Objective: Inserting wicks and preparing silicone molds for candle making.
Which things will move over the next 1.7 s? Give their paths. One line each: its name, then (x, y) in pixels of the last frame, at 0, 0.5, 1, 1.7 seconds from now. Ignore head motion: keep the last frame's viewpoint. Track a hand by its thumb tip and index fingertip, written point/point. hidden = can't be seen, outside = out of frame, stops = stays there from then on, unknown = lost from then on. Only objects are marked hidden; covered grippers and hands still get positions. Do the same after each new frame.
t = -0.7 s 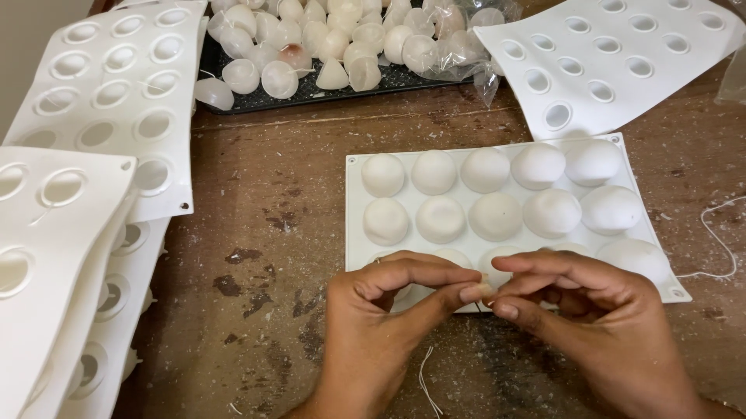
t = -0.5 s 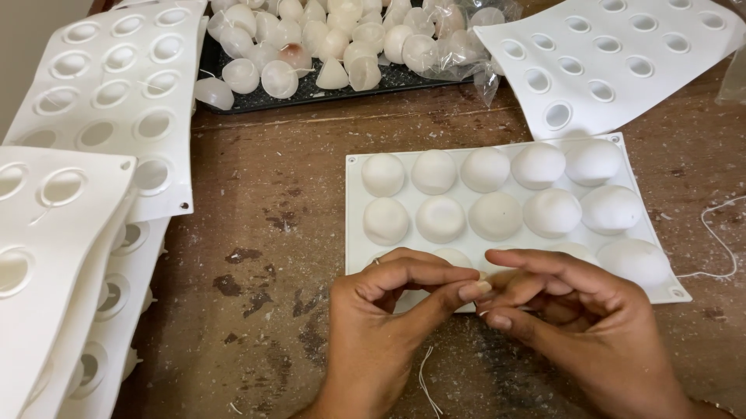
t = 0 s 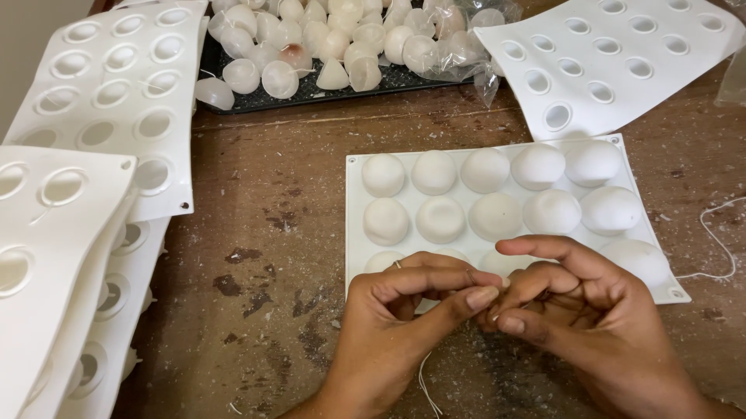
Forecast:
white cotton wick: (495, 315) (555, 306) stops
thin metal needle: (492, 305) (501, 304) (474, 312) (472, 312)
left hand: (479, 303)/(487, 283) (500, 326)/(505, 313) (488, 328)/(508, 306) (489, 326)/(506, 308)
right hand: (512, 315)/(502, 250) (544, 315)/(586, 258) (534, 331)/(553, 275) (533, 333)/(548, 285)

